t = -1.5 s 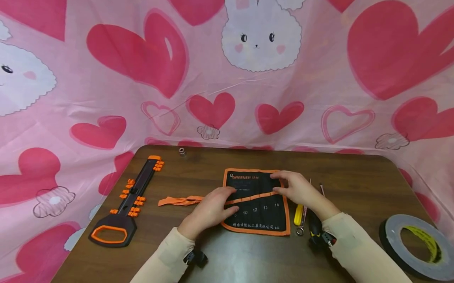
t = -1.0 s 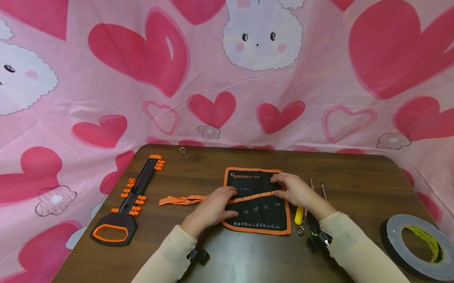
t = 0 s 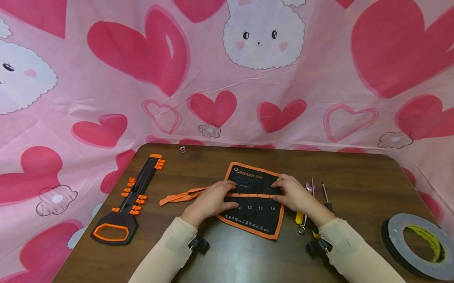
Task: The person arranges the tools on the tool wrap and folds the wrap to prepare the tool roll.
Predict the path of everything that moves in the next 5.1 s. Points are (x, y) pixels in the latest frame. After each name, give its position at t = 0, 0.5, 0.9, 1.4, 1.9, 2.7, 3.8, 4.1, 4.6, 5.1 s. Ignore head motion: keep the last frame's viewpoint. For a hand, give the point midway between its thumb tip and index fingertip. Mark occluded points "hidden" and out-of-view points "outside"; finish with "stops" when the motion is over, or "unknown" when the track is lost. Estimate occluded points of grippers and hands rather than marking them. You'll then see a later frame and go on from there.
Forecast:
left hand: (237, 198) (238, 194) (240, 190) (241, 190) (236, 203) (234, 207) (235, 202) (235, 200) stops
right hand: (271, 195) (273, 200) (274, 204) (273, 194) (268, 186) (272, 190) (278, 201) (278, 204) (278, 211) (277, 210)

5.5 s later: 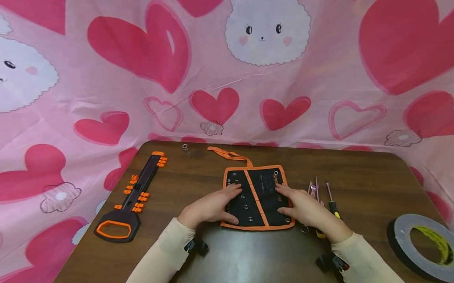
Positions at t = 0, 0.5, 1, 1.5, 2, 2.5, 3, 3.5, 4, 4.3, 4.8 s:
long black screwdriver with yellow end cap: (317, 192) (317, 192) (317, 192) (317, 192) (317, 192) (317, 192) (317, 192) (317, 192) (317, 192) (319, 208) (319, 205)
right hand: (277, 201) (276, 204) (275, 204) (275, 201) (296, 196) (313, 204) (321, 209) (325, 213) (322, 216) (321, 220) (319, 222)

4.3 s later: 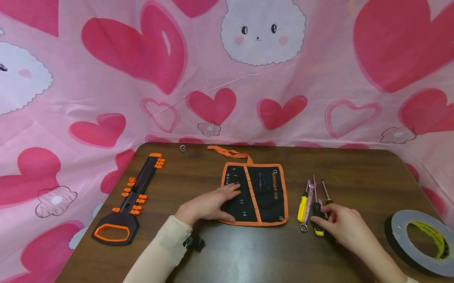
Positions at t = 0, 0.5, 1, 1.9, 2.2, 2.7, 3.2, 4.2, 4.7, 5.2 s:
long black screwdriver with yellow end cap: (316, 207) (316, 204) (314, 204) (319, 198) (313, 194) (301, 195) (299, 200) (295, 206) (296, 206) (286, 205)
right hand: (319, 218) (317, 220) (316, 222) (324, 214) (321, 210) (316, 209) (314, 210) (311, 213) (312, 215) (302, 215)

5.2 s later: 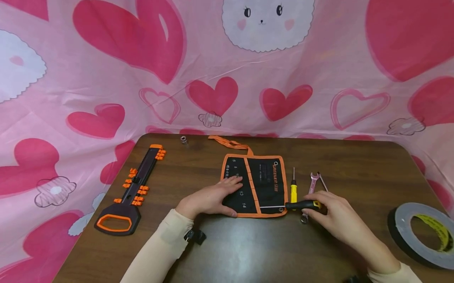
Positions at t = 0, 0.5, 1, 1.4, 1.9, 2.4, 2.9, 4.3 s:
long black screwdriver with yellow end cap: (290, 206) (286, 206) (284, 207) (282, 207) (279, 207) (276, 206) (274, 206) (270, 206)
right hand: (304, 208) (300, 208) (297, 210) (294, 210) (288, 210) (285, 209) (283, 209) (277, 209)

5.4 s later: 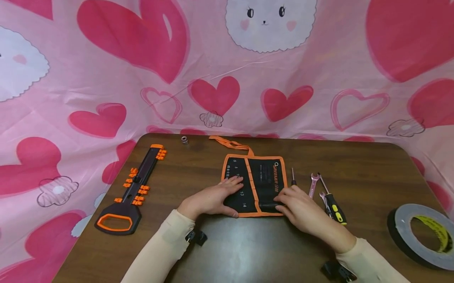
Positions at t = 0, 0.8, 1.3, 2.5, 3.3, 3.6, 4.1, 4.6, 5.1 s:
black screwdriver with yellow handle patches: (331, 199) (331, 199) (331, 199) (331, 199) (331, 199) (331, 199) (335, 197) (336, 196) (335, 191)
right hand: (276, 208) (272, 209) (270, 211) (295, 201) (338, 207) (342, 209) (340, 213) (344, 213) (343, 206)

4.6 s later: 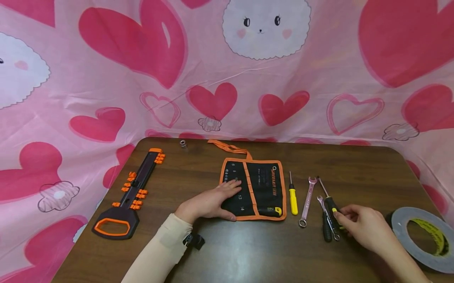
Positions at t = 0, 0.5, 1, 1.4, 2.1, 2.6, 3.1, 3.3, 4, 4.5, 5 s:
black screwdriver with yellow handle patches: (329, 202) (328, 197) (314, 194) (306, 191) (288, 194) (279, 202) (276, 204) (273, 203) (268, 202) (265, 202) (262, 202)
right hand: (341, 216) (340, 209) (329, 206) (323, 202) (309, 198) (301, 200) (296, 201) (293, 202) (286, 201) (282, 201) (277, 201)

